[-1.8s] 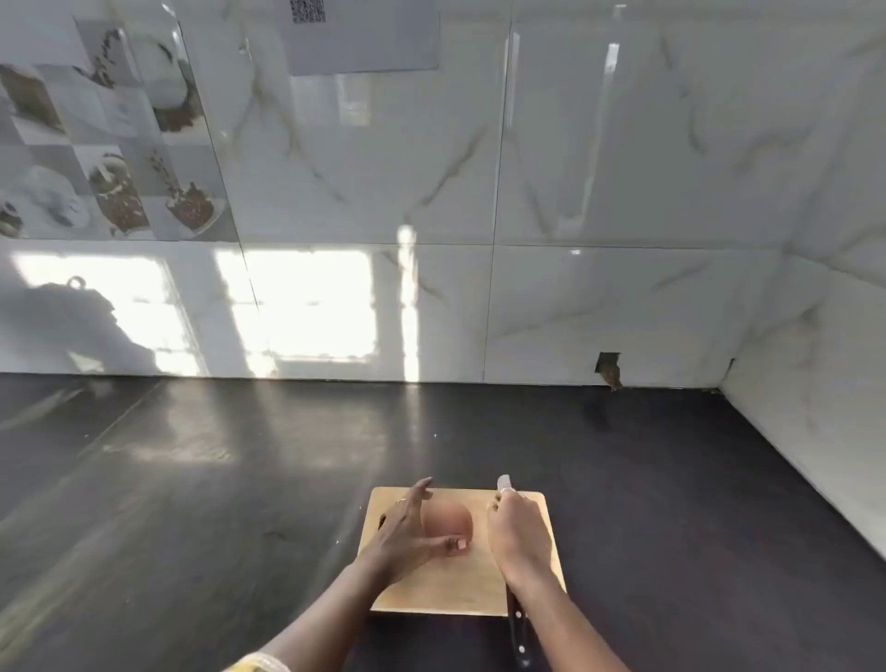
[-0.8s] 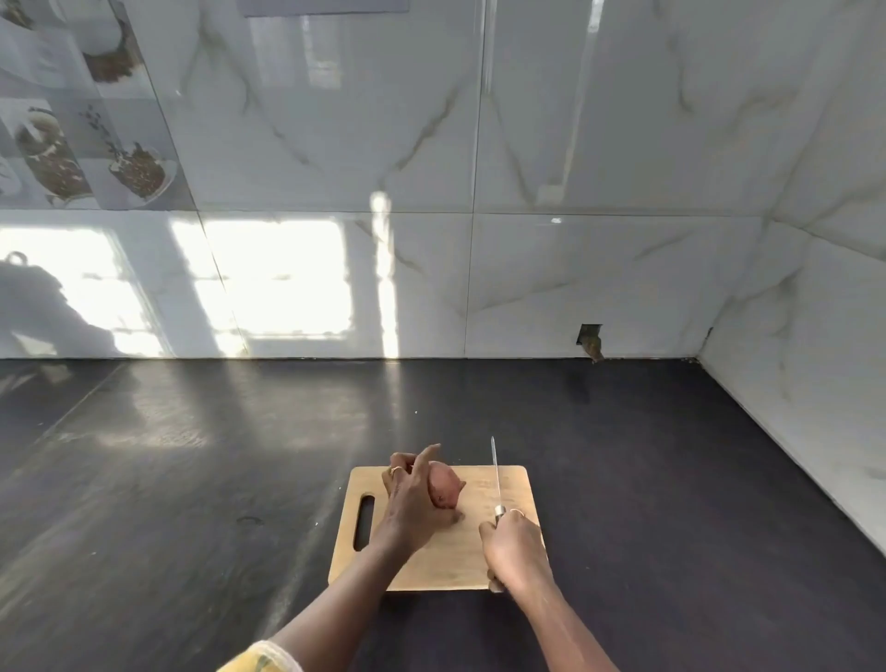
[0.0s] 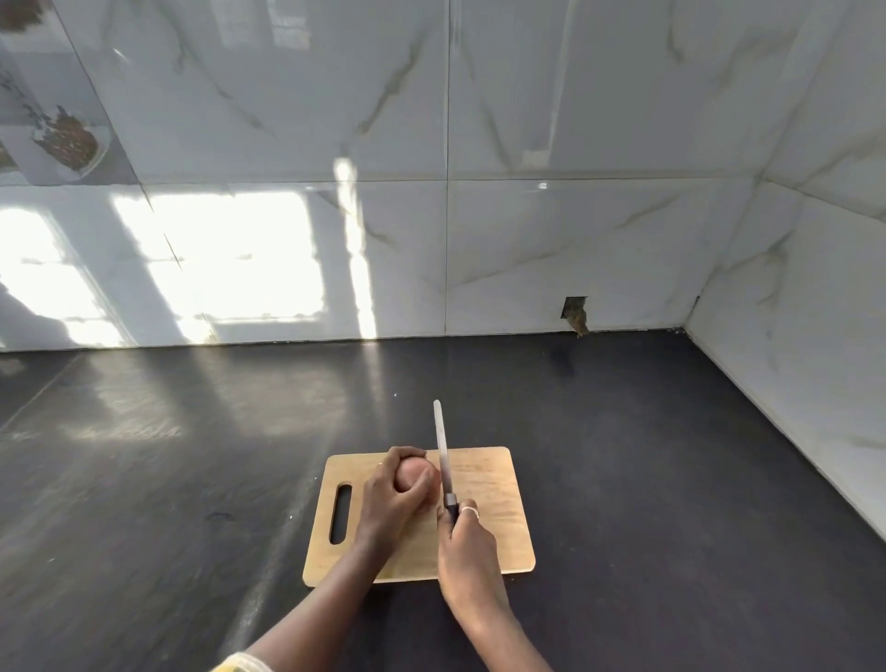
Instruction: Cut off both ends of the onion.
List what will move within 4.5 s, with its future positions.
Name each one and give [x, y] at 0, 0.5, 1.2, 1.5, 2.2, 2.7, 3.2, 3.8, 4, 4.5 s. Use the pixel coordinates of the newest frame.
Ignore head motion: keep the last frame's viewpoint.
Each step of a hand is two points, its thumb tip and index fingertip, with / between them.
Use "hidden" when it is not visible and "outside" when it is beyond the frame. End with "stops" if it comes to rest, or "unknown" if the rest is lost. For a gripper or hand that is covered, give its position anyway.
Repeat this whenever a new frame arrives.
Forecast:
red onion: [417, 479] [417, 471] [419, 469] [419, 467] [419, 469] [418, 469] [418, 467] stops
black-handled knife: [448, 488] [442, 482] [443, 467] [440, 473] [444, 470] [445, 474] [443, 474] [441, 469] stops
left hand: [437, 472]/[427, 461] [430, 457]/[425, 454] [434, 458]/[430, 455] [433, 456]/[430, 452] [432, 457]/[430, 452] [433, 458]/[431, 453] [429, 457]/[429, 452] [426, 445]/[429, 444] [433, 466]/[434, 452] [442, 494]/[422, 444]
right hand: [446, 497]/[442, 509] [447, 495]/[439, 498] [451, 485]/[444, 484] [448, 495]/[440, 489] [447, 494]/[442, 494] [450, 499]/[444, 496] [448, 505]/[442, 496] [447, 488]/[438, 491] stops

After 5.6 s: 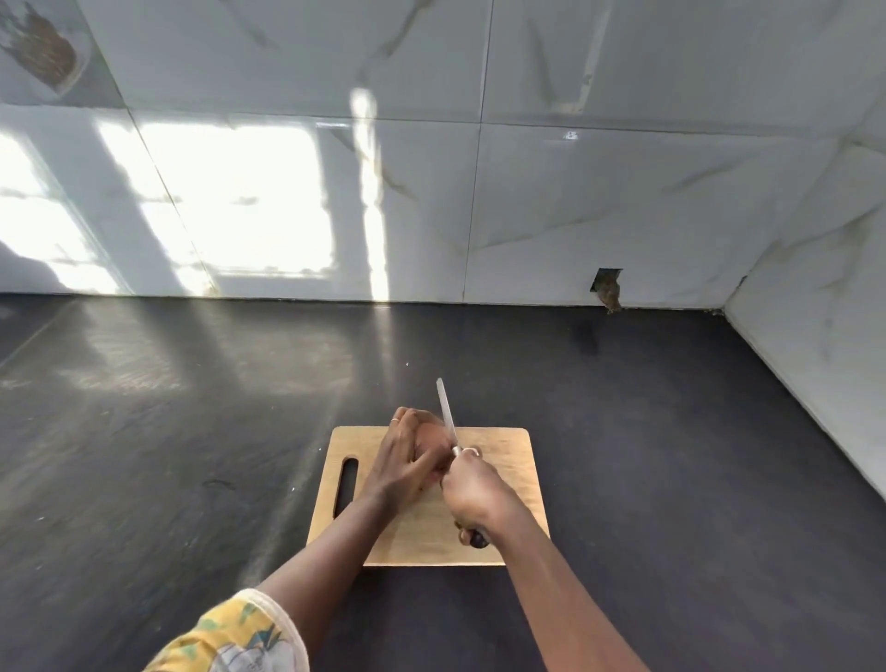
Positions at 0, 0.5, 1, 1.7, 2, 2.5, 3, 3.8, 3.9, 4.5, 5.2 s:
red onion: [432, 443] [432, 442] [430, 440] [429, 442] [430, 447] [427, 448] [431, 451] [431, 437] [430, 436] [427, 435] [414, 452]
black-handled knife: [455, 446] [455, 454] [452, 449] [451, 476] [451, 471] [456, 476] [452, 485] [455, 462] [453, 457] [447, 461] [482, 464]
left hand: [449, 440]/[444, 429] [443, 438]/[443, 426] [441, 436]/[441, 427] [437, 432]/[441, 426] [437, 435]/[441, 428] [434, 434]/[435, 425] [440, 422]/[440, 418] [438, 420]/[439, 415] [439, 422]/[436, 414] [436, 418]/[434, 415] [436, 474]/[420, 430]
right hand: [466, 470]/[453, 462] [459, 489]/[451, 476] [462, 472]/[450, 470] [463, 501]/[450, 489] [461, 495]/[449, 480] [469, 511]/[457, 498] [451, 514]/[442, 510] [456, 491]/[449, 483] [454, 486]/[448, 476] [457, 493]/[451, 476] [477, 496]/[480, 484]

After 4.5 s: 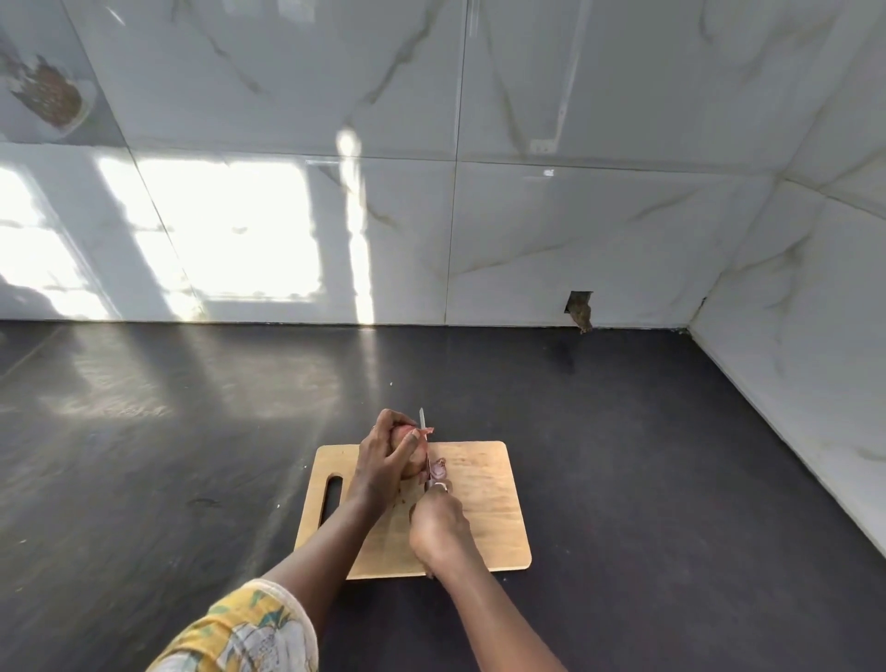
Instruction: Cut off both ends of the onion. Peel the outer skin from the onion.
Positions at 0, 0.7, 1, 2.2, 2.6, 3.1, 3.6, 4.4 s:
red onion: [408, 449] [396, 465] [399, 465] [410, 477] [396, 479] [401, 463] [408, 473] [413, 463]
black-handled knife: [428, 474] [461, 476] [471, 473] [462, 465] [454, 468] [459, 467] [444, 467] [437, 478]
left hand: [417, 432]/[415, 429] [417, 485]/[402, 444] [418, 491]/[413, 444] [424, 500]/[425, 453] [366, 456]/[389, 439] [429, 486]/[402, 428] [406, 448]/[411, 443] [411, 440]/[415, 440]
right hand: [438, 504]/[432, 489] [457, 506]/[460, 496] [461, 517]/[476, 490] [420, 484]/[438, 486] [411, 488]/[430, 489] [425, 489]/[433, 488] [425, 487]/[421, 491] [433, 484]/[433, 491]

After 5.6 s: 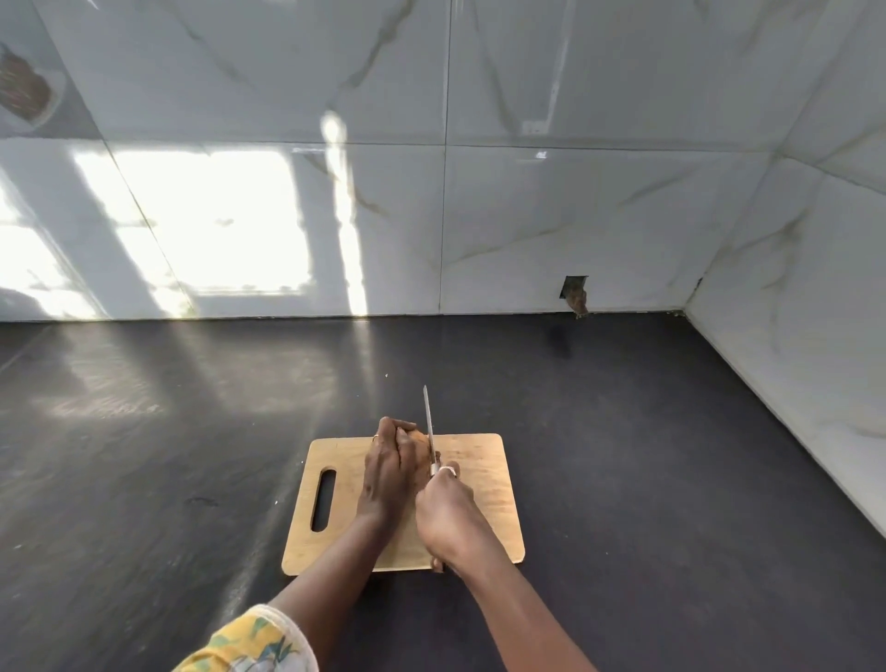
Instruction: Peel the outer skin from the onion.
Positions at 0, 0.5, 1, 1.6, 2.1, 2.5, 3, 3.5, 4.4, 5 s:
red onion: [411, 452] [407, 450] [407, 447] [404, 447] [401, 448] [391, 446] [396, 447] [396, 442] stops
black-handled knife: [433, 459] [430, 448] [430, 447] [431, 465] [428, 450] [416, 452] [424, 463] [430, 455] [415, 441] [416, 439]
left hand: [401, 428]/[411, 433] [387, 428]/[401, 425] [387, 426]/[397, 423] [377, 429]/[393, 426] [373, 428]/[390, 428] [387, 421]/[395, 430] [384, 427]/[384, 409] [396, 414]/[397, 425] [391, 415]/[395, 425] [389, 415]/[393, 424]
right hand: [438, 481]/[426, 476] [434, 465]/[422, 462] [434, 463]/[421, 462] [430, 486]/[423, 484] [440, 474]/[421, 474] [418, 469]/[404, 471] [415, 468]/[422, 457] [419, 465]/[420, 470] [416, 457]/[409, 459] [423, 461]/[411, 458]

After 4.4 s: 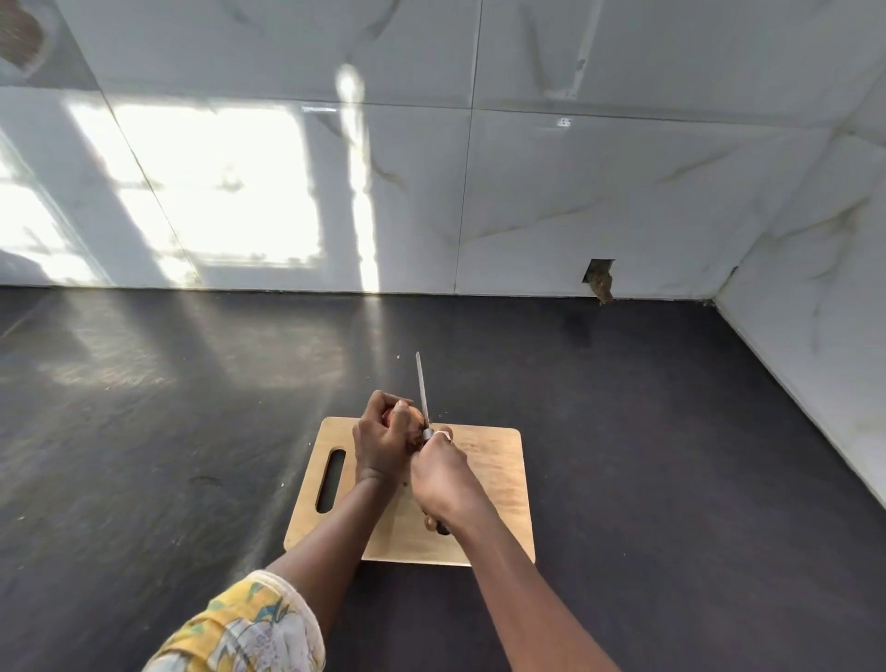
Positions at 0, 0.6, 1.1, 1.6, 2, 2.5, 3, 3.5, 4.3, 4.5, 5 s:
red onion: [406, 425] [408, 423] [408, 425] [404, 425] [408, 425] [408, 425] [408, 423] [408, 424] [409, 438] [411, 431] [408, 446]
black-handled knife: [428, 430] [429, 427] [430, 441] [428, 445] [430, 433] [435, 451] [435, 438] [443, 446] [486, 456] [481, 456] [470, 455]
left hand: [403, 401]/[407, 410] [401, 401]/[405, 409] [402, 398]/[404, 408] [395, 400]/[399, 413] [397, 398]/[396, 411] [399, 398]/[400, 416] [396, 395]/[397, 413] [431, 419]/[403, 403] [402, 406]/[418, 409] [425, 424]/[411, 408] [403, 415]/[413, 408]
right hand: [429, 446]/[421, 448] [436, 450]/[423, 446] [436, 463]/[424, 457] [434, 470]/[422, 454] [440, 458]/[428, 447] [449, 491]/[432, 473] [451, 472]/[434, 455] [440, 458]/[437, 474] [470, 469]/[463, 472] [466, 470]/[462, 472] [456, 461]/[450, 469]

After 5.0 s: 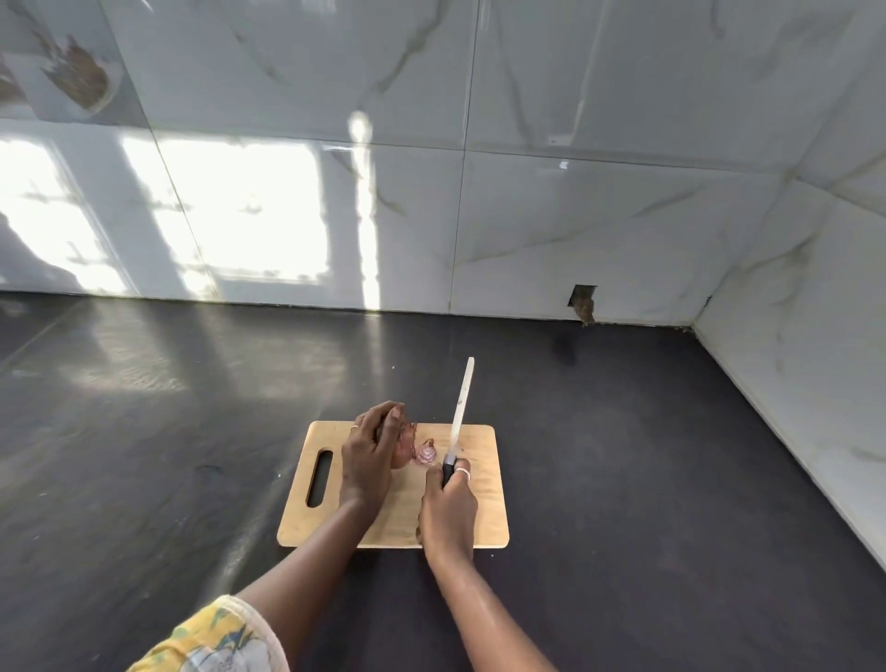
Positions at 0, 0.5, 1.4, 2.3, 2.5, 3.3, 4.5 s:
red onion: [396, 442] [395, 441] [389, 436] [387, 433] [390, 433] [388, 433] [379, 431]
black-handled knife: [451, 452] [416, 453] [409, 454] [409, 450] [410, 451] [407, 450] [406, 481]
left hand: [392, 413]/[402, 408] [393, 412]/[406, 423] [375, 410]/[392, 412] [373, 408]/[392, 410] [373, 410]/[393, 411] [371, 410]/[392, 411] [357, 407]/[379, 404]
right hand: [438, 456]/[433, 464] [410, 462]/[421, 446] [408, 467]/[412, 458] [409, 467]/[395, 468] [404, 466]/[409, 467] [403, 466]/[395, 470] [405, 501]/[405, 499]

